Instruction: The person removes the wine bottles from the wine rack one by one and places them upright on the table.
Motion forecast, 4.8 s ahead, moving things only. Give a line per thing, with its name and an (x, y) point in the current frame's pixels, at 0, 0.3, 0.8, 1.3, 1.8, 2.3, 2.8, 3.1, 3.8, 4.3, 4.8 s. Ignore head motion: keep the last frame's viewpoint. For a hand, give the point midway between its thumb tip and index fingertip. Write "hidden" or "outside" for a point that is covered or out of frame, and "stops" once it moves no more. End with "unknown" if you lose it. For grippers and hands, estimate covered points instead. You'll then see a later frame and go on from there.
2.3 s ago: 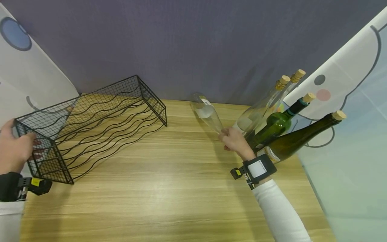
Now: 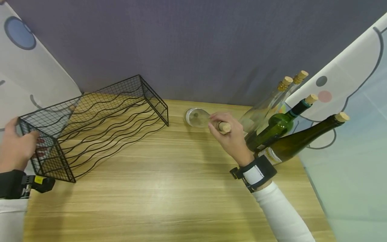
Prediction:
clear glass wine bottle with cork: (206, 120) (203, 126) (207, 124) (204, 126) (203, 132) (203, 136) (202, 140) stops
right hand: (211, 122) (203, 126) (209, 124) (208, 127) (209, 130) (206, 125) (203, 124) (202, 122) (198, 127) (199, 125) (201, 123)

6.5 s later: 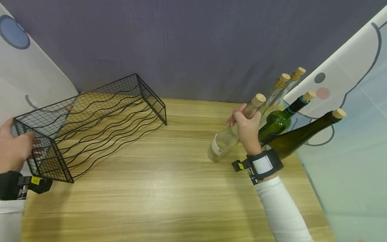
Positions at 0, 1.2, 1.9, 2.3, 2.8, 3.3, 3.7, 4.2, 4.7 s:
clear glass wine bottle with cork: (230, 134) (252, 133) (258, 132) (261, 132) stops
left hand: (5, 127) (3, 128) (3, 128) (2, 129) (7, 126) (8, 126) (6, 127) outside (4, 65)
right hand: (237, 112) (265, 109) (273, 108) (276, 108) (277, 108) (276, 107) (276, 105) (293, 93) (315, 54)

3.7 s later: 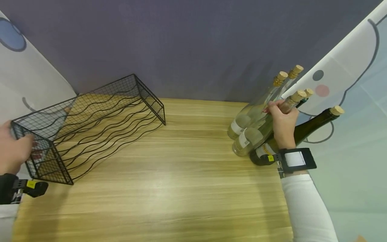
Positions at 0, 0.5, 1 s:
left hand: (4, 129) outside (0, 67)
right hand: (274, 103) (291, 91) (312, 52)

